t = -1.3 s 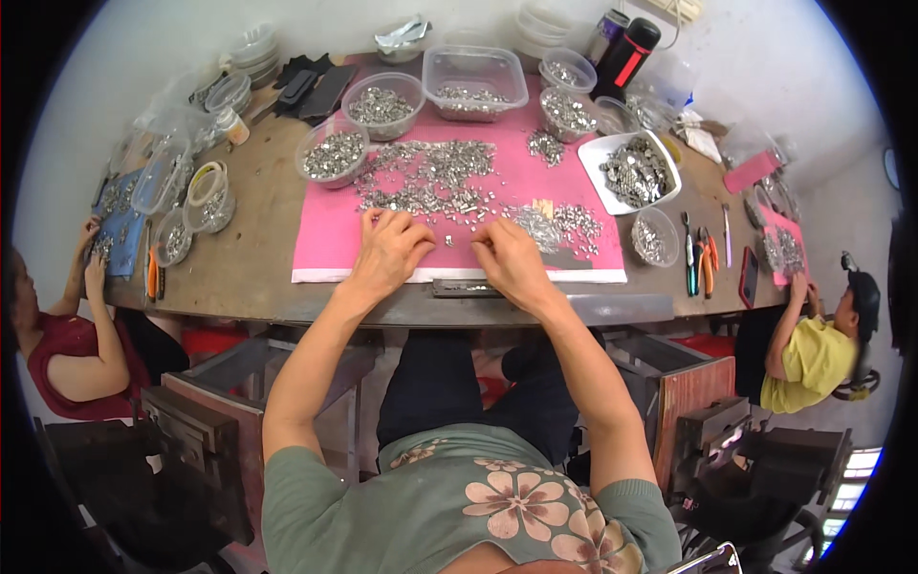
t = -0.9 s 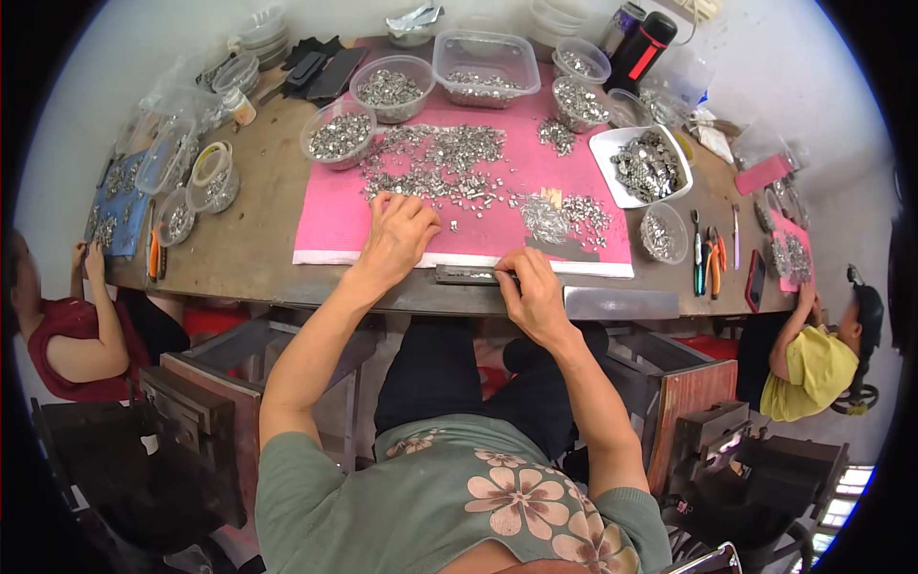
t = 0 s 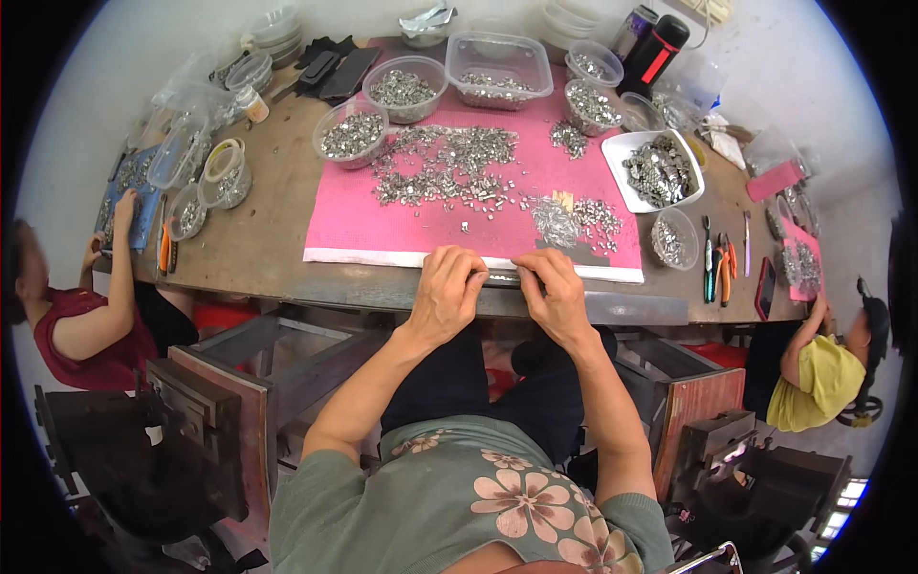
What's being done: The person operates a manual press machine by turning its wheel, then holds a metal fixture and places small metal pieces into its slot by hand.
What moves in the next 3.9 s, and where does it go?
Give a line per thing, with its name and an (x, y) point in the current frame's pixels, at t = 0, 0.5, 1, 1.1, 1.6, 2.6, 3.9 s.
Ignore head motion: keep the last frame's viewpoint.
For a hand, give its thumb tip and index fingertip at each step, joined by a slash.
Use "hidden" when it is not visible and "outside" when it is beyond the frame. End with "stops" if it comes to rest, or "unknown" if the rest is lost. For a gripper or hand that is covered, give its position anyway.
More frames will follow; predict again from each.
small silver metal piece: hidden hidden (502, 235) (501, 241) (509, 273) hidden hidden
small silver metal piece: hidden hidden hidden hidden (452, 231) (481, 254) hidden
left hand: (482, 275)/(480, 269) (474, 278)/(472, 267) (448, 213)/(442, 206) (449, 212)/(443, 206) (449, 234)/(447, 228) (476, 255)/(476, 249) (507, 282)/(505, 272)
right hand: (524, 269)/(520, 259) (472, 226)/(470, 217) (503, 238)/(507, 233) (507, 246)/(510, 243) (515, 276)/(518, 271) (496, 224)/(500, 221) (522, 275)/(525, 271)

